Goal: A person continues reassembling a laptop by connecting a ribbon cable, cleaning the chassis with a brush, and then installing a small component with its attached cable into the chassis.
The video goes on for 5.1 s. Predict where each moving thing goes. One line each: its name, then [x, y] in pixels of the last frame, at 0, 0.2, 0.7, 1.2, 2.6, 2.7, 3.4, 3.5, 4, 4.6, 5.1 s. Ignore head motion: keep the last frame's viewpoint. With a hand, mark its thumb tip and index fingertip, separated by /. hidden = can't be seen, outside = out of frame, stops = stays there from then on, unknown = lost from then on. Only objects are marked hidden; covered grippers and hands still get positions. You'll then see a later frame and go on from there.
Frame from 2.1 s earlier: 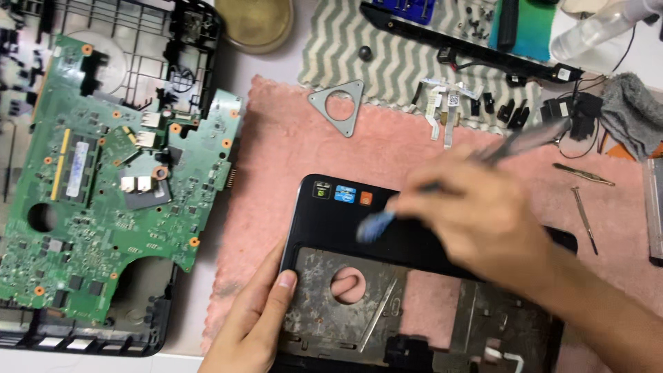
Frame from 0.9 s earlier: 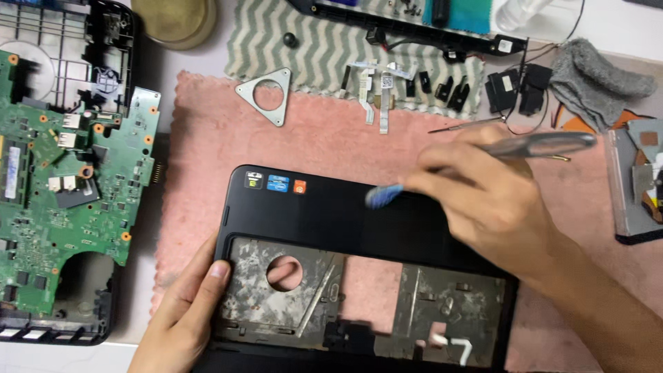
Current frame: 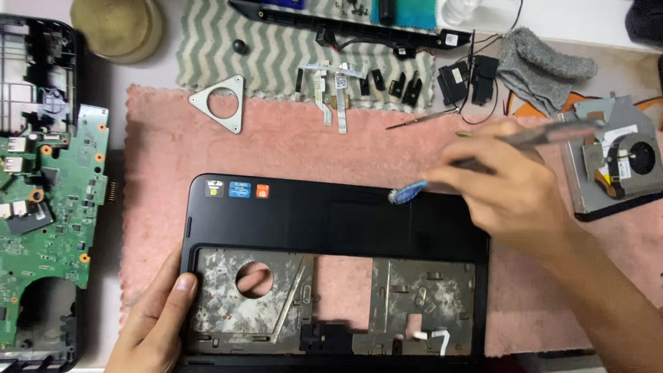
blue and gray toothbrush: [492, 153] [477, 174] [513, 185] [526, 183] [494, 189] stops
left hand: [190, 278]/[201, 234] [189, 277]/[203, 231] [187, 278]/[192, 232] [178, 275]/[190, 239] [354, 254]/[355, 201] [353, 251]/[355, 199] [358, 247]/[351, 207] [357, 246]/[359, 217] [366, 271]/[370, 232] [365, 271]/[377, 221] [363, 258]/[370, 203]
right hand: [457, 158]/[429, 171] [453, 192]/[425, 204] [493, 193]/[474, 199] [476, 182]/[483, 164] [420, 225]/[406, 208] [425, 225]/[412, 210] [413, 224]/[398, 205] [413, 223]/[398, 204] [413, 233]/[396, 204] [406, 233]/[400, 207] [411, 233]/[405, 208]

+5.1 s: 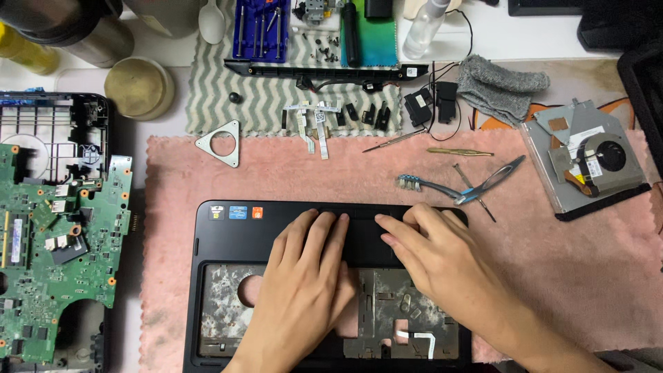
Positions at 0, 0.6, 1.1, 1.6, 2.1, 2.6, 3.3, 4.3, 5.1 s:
blue and gray toothbrush: [464, 196] [465, 193] [493, 107] [482, 114] stops
black laptop palm rest with touchpad: [331, 285] [331, 285] [335, 291] [333, 293] [329, 289] [418, 353] outside outside outside
left hand: [344, 266]/[345, 216] [341, 225]/[343, 199] [356, 216]/[354, 212] [362, 215]/[353, 215] [369, 213]/[343, 217] [380, 227]/[367, 237] [326, 302]/[361, 274] [439, 321]/[447, 278] [354, 319]/[322, 356]
right hand: [386, 241]/[379, 218] [476, 201]/[471, 180] [504, 120]/[509, 106] [486, 142]/[489, 124] [475, 273]/[459, 264] outside/[602, 263] outside/[622, 358] outside outside

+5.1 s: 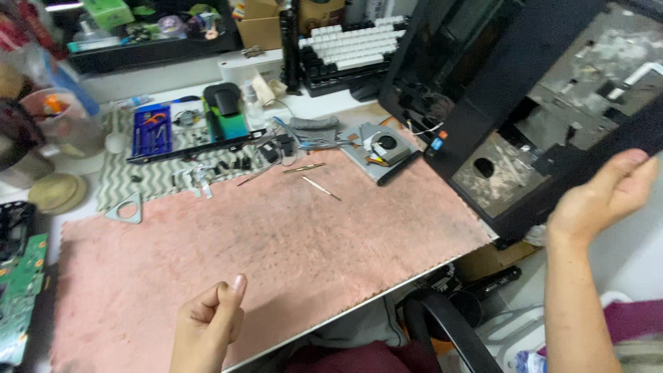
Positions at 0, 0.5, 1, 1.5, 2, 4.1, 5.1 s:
black laptop palm rest with touchpad: [559, 119] hidden hidden hidden hidden [472, 167] [472, 167]
large green motherboard: [16, 295] [16, 295] [16, 295] [16, 295] outside [351, 130] outside
black laptop bottom chassis: [12, 264] [12, 264] [12, 264] [12, 264] [12, 264] [223, 289] [226, 274]
left hand: [240, 280]/[220, 322] [140, 319]/[140, 358] outside outside outside [72, 343]/[101, 328] outside

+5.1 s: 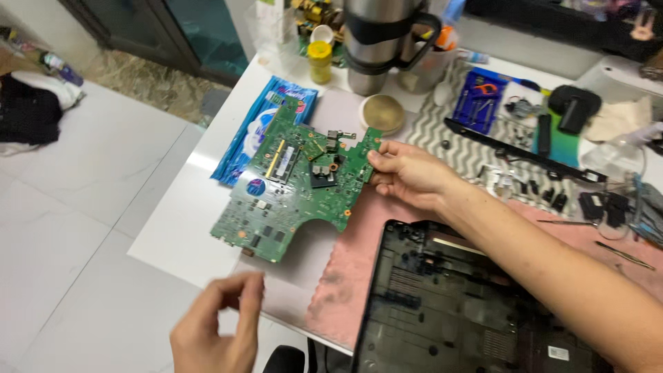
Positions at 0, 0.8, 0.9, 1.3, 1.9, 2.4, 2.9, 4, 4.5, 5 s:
large green motherboard: [295, 178] [304, 191] stops
black laptop bottom chassis: [487, 311] [487, 311] [487, 311] [487, 311] [487, 311] [477, 336] [490, 310] [491, 313] [503, 322] [503, 322]
small green L-shaped circuit board: [340, 138] [340, 138] [340, 138] [349, 115] [353, 132] stops
power jack with attached cable: [519, 160] [519, 160] [519, 160] [519, 160] [519, 160] [519, 160] hidden [539, 160] [568, 204] [599, 218]
long black hinge cover strip: [523, 153] [523, 153] [523, 153] [523, 153] [523, 153] [523, 153] [523, 153] [498, 147] [511, 163] [490, 176]
left hand: [260, 280]/[264, 282] [314, 148]/[308, 129] [327, 133]/[323, 112] [341, 128]/[347, 105] [358, 144]/[363, 114] [372, 296]/[365, 277] [384, 287]/[385, 270] [427, 220]/[434, 203] [495, 258]/[499, 238] [507, 257]/[511, 239]
right hand: [367, 157]/[380, 157] [403, 168]/[396, 172] [421, 177]/[410, 180] [604, 221]/[576, 217] outside [632, 365]/[615, 337] [641, 368]/[629, 339] [552, 161]/[549, 158] [601, 209]/[602, 209] [643, 206]/[632, 196]

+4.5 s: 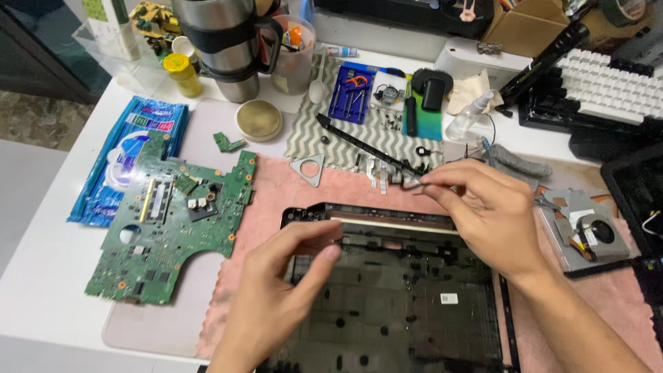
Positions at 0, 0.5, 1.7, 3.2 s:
power jack with attached cable: [414, 181] [457, 185] [310, 256] [317, 265]
long black hinge cover strip: [373, 151] [369, 164] stops
left hand: [334, 251]/[340, 230] [352, 246]/[359, 227] [305, 256]/[310, 237] [305, 261]/[295, 235]
right hand: [426, 183]/[425, 183] [470, 172]/[462, 164] [317, 251]/[316, 238] [339, 271]/[334, 254]

